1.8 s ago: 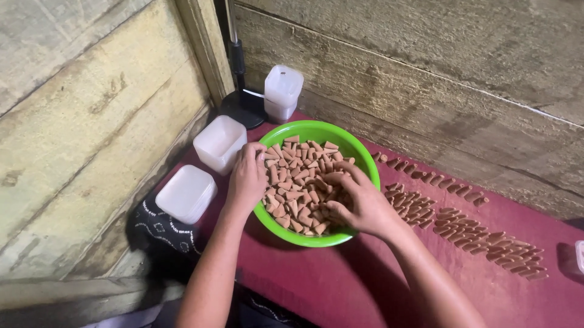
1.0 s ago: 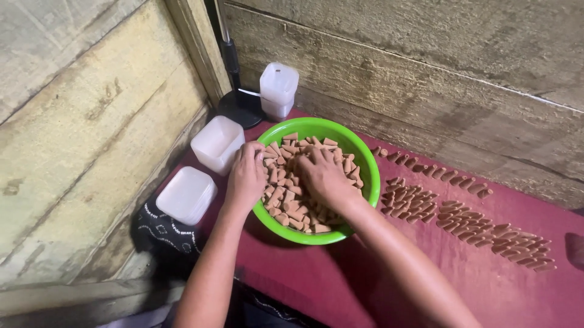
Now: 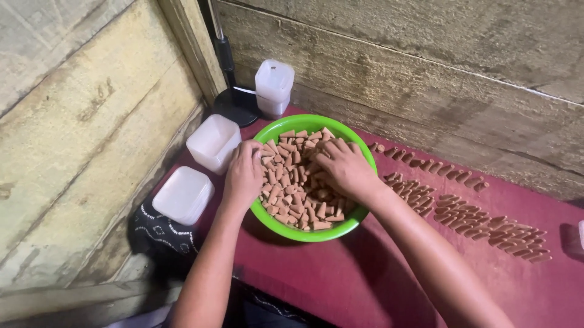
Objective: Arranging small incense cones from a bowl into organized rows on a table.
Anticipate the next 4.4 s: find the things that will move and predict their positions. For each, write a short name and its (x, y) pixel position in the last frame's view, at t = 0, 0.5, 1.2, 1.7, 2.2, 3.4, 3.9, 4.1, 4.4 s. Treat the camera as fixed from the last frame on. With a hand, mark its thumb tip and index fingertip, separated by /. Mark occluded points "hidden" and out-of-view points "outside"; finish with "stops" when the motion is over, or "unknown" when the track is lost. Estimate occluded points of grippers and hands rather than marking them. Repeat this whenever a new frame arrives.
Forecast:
small brown incense cone: hidden hidden hidden hidden hidden hidden hidden (343, 143) (377, 159)
left hand: (258, 153)/(261, 149) (258, 153)/(260, 149) (259, 154)/(261, 152) (259, 154)/(262, 150) (260, 154)/(262, 151) (263, 154)/(265, 150) (263, 154)/(262, 150) (264, 155)/(263, 151) (289, 189)/(288, 180)
right hand: (319, 179)/(322, 163) (292, 202)/(295, 172) (313, 164)/(314, 142) (272, 215)/(272, 184) (324, 189)/(320, 183) (336, 155)/(337, 146) (343, 154)/(336, 144) (341, 152)/(341, 142) (380, 163)/(377, 146)

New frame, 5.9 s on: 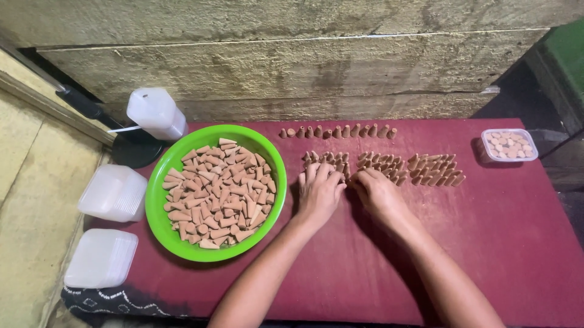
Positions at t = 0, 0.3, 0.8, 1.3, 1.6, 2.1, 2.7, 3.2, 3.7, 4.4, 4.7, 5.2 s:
left hand: (344, 187)/(342, 182) (343, 187)/(342, 180) (322, 236)/(313, 236) (192, 266)/(196, 263) (226, 248)/(219, 197) (227, 175)/(228, 154) (234, 195)/(227, 167) (265, 198)/(256, 189) (262, 197)/(264, 192) (190, 204)/(190, 201) (176, 203)/(181, 197) (175, 202)/(180, 198)
right hand: (353, 189)/(354, 186) (352, 192)/(354, 189) (339, 201)/(334, 197) (256, 218)/(260, 217) (263, 214)/(271, 217) (265, 212)/(272, 214) (266, 212)/(271, 215) (264, 213)/(270, 215) (262, 213)/(267, 216) (223, 164)/(211, 147) (194, 195)/(188, 175) (229, 187)/(232, 185)

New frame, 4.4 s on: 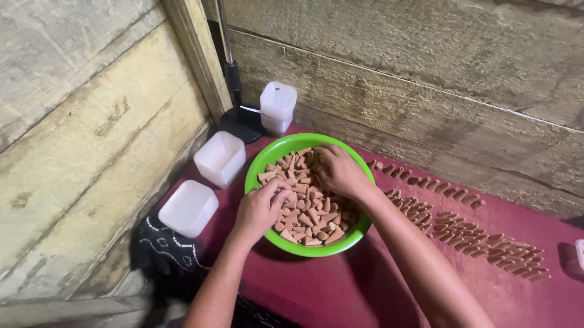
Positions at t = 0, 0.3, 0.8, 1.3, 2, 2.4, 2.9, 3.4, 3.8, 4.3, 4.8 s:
left hand: (289, 192)/(289, 190) (280, 186)/(285, 183) (278, 186)/(281, 184) (274, 186)/(279, 185) (269, 182)/(277, 179) (258, 184)/(262, 178) (260, 183)/(264, 179) (260, 182)/(264, 176) (249, 185)/(254, 180) stops
right hand: (319, 169)/(315, 151) (292, 186)/(289, 167) (328, 192)/(329, 191) (307, 190)/(296, 172) (286, 223)/(289, 192) (269, 213)/(264, 186) (308, 198)/(304, 187) (320, 167)/(321, 156) (278, 195)/(275, 176) (279, 228)/(277, 213) (304, 209)/(306, 193)

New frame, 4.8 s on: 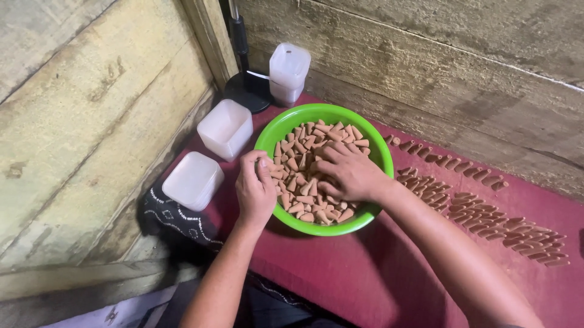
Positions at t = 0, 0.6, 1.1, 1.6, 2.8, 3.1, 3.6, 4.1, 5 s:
right hand: (316, 188)/(318, 171) (325, 122)/(327, 119) (312, 179)/(315, 150) (332, 171)/(318, 162) (305, 160)/(302, 135) (340, 145)/(342, 133) (325, 221)/(334, 177) (342, 149)/(340, 133) (329, 196)/(327, 185)

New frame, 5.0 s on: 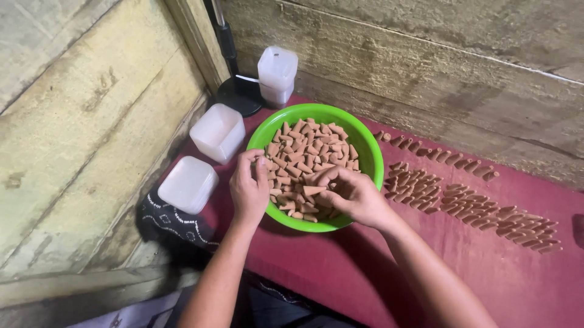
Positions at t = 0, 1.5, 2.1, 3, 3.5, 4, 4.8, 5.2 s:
small brown incense cone: (314, 190) (476, 232) (457, 212) (453, 217) (454, 217) hidden hidden hidden
small brown incense cone: (269, 165) (457, 220) hidden hidden hidden hidden hidden hidden
left hand: (260, 159)/(261, 152) (459, 229)/(462, 223) (448, 215)/(450, 210) (446, 215)/(448, 208) (444, 215)/(442, 213) (445, 219)/(439, 212) (448, 218)/(446, 207) (451, 212)/(447, 210)
right hand: (319, 194)/(316, 183) (476, 235)/(479, 229) (456, 222)/(459, 220) (455, 222)/(462, 218) (462, 227)/(468, 225) (466, 227)/(470, 223) (468, 226)/(473, 224) (463, 226)/(470, 222)

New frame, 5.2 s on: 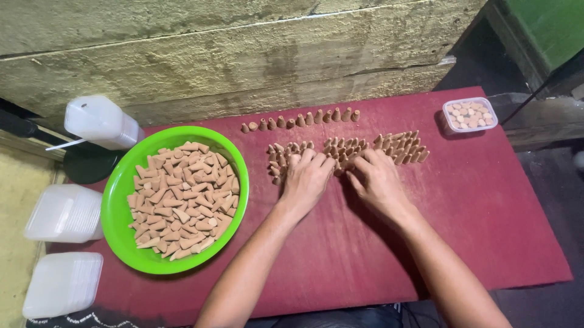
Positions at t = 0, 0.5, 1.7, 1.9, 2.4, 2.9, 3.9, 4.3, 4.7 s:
left hand: (332, 170)/(329, 170) (333, 174)/(328, 170) (251, 264)/(245, 273) (210, 284)/(211, 288) (173, 230)/(168, 220) (183, 225)/(170, 204) (224, 195)/(224, 188) (236, 184)/(235, 180) (229, 192)/(232, 189)
right hand: (349, 177)/(353, 170) (342, 174)/(345, 170) (269, 213)/(285, 216) (234, 218)/(239, 215) (231, 234)/(223, 226) (249, 215)/(239, 219) (252, 213)/(239, 218) (251, 214)/(235, 219) (242, 222)/(228, 221)

